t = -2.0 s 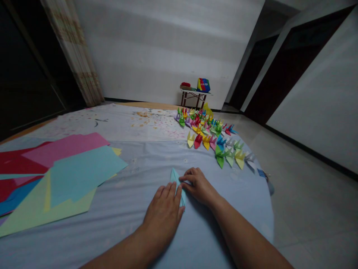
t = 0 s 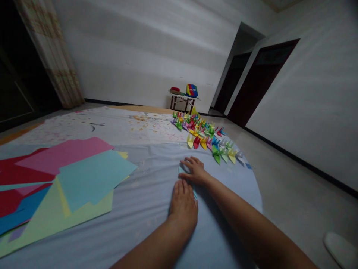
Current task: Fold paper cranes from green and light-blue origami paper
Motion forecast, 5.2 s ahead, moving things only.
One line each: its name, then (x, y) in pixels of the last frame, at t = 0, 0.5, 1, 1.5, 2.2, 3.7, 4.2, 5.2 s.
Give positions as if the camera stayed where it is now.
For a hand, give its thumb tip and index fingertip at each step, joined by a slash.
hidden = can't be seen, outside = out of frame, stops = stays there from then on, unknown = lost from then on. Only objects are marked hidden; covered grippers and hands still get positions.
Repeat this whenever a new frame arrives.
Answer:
light-blue folded origami paper: (186, 181) (185, 182) (186, 179) (187, 181) (189, 185) (183, 171) (183, 172) (184, 174)
left hand: (197, 198)/(190, 184) (202, 210)/(193, 193) (201, 205)/(194, 192) (206, 216)/(194, 194) (197, 194)/(192, 185) (190, 189)/(181, 174) (180, 180)/(171, 176) (183, 181)/(184, 181)
right hand: (181, 175)/(181, 161) (179, 170)/(180, 160) (186, 180)/(185, 162) (187, 169)/(186, 160) (181, 171)/(181, 167) (191, 175)/(183, 173) (190, 178)/(184, 174) (189, 182)/(186, 179)

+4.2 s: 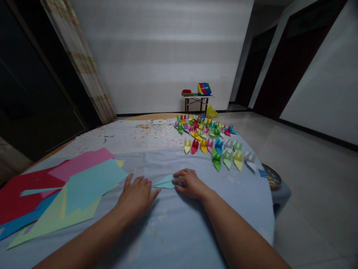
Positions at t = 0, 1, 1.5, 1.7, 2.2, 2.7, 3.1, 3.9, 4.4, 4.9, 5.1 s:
left hand: (160, 192)/(155, 187) (166, 193)/(168, 192) (173, 207)/(171, 191) (172, 206)/(171, 190) (165, 194)/(167, 192) (166, 191)/(167, 191) (166, 190)/(167, 191) (166, 189)/(164, 190) stops
right hand: (177, 188)/(171, 184) (173, 194)/(171, 190) (173, 194)/(171, 188) (173, 194)/(172, 188) (173, 193)/(172, 189) (173, 188)/(174, 189) stops

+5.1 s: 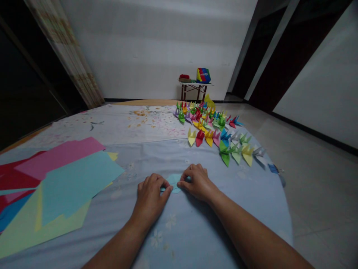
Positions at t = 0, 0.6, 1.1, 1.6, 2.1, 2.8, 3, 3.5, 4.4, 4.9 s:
light-blue folded origami paper: (174, 182) (175, 182) (175, 182) (169, 188) (170, 185) (177, 183) (176, 182) stops
left hand: (170, 188)/(169, 188) (170, 188)/(169, 188) (171, 186)/(169, 181) (165, 182)/(163, 170) (164, 182)/(162, 173) (173, 193)/(177, 190) (173, 192)/(177, 190) (173, 190)/(174, 191) (171, 186)/(169, 189) (171, 185)/(169, 188)
right hand: (179, 184)/(182, 183) (182, 185)/(185, 181) (185, 182)/(184, 175) (182, 172)/(183, 168) (173, 203)/(172, 181) (190, 185)/(175, 178) (187, 188)/(176, 184) (179, 189)/(179, 187) (178, 185)/(181, 185) (178, 184)/(181, 186)

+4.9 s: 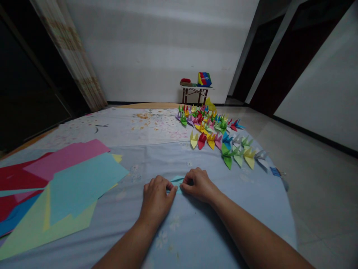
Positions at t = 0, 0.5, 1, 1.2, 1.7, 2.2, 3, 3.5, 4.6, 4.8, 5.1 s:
left hand: (174, 187)/(172, 190) (173, 189)/(171, 186) (170, 190)/(171, 186) (169, 190)/(171, 181) (171, 191)/(177, 183) (171, 190)/(177, 183) (174, 183)/(174, 183) (174, 192)/(178, 191) (178, 195)/(179, 198) stops
right hand: (181, 185)/(185, 187) (182, 185)/(185, 184) (192, 182)/(193, 181) (186, 182)/(185, 177) (183, 188)/(178, 179) (184, 185)/(180, 181) (183, 189)/(181, 178) (185, 189)/(181, 188) (184, 193)/(185, 192) stops

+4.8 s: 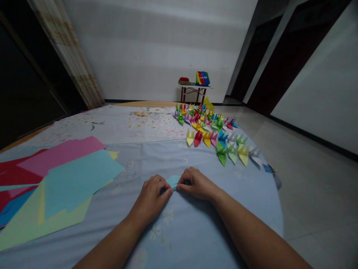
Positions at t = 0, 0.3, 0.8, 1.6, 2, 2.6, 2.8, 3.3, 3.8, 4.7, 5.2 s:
left hand: (173, 189)/(172, 193) (171, 189)/(171, 192) (171, 188)/(170, 193) (169, 189)/(170, 188) (168, 190)/(168, 187) (167, 190)/(169, 188) (165, 179)/(166, 179) (175, 187)/(172, 180) (164, 191)/(175, 177) (171, 189)/(172, 187) (169, 184)/(171, 187)
right hand: (178, 188)/(179, 188) (177, 187)/(179, 188) (177, 188)/(179, 186) (176, 187)/(181, 183) (187, 183)/(188, 180) (183, 186)/(180, 173) (179, 184)/(177, 171) (179, 185)/(174, 171) (183, 185)/(174, 177) (179, 184)/(174, 184) (176, 183)/(176, 183)

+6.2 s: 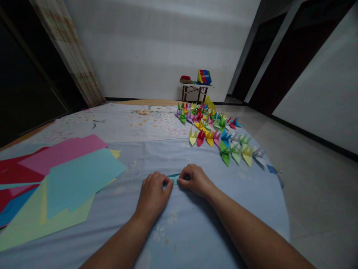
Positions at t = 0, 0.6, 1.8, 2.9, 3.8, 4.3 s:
light-blue folded origami paper: (174, 179) (174, 179) (175, 178) (175, 169) (171, 171) (171, 172)
left hand: (172, 181)/(170, 185) (171, 182)/(170, 185) (168, 184)/(168, 185) (173, 175)/(171, 173) (175, 176)/(175, 171) (177, 178)/(177, 173)
right hand: (179, 180)/(180, 181) (179, 180)/(180, 180) (180, 182)/(185, 175) (179, 177)/(180, 162) (181, 173)/(177, 169) (180, 175)/(180, 174)

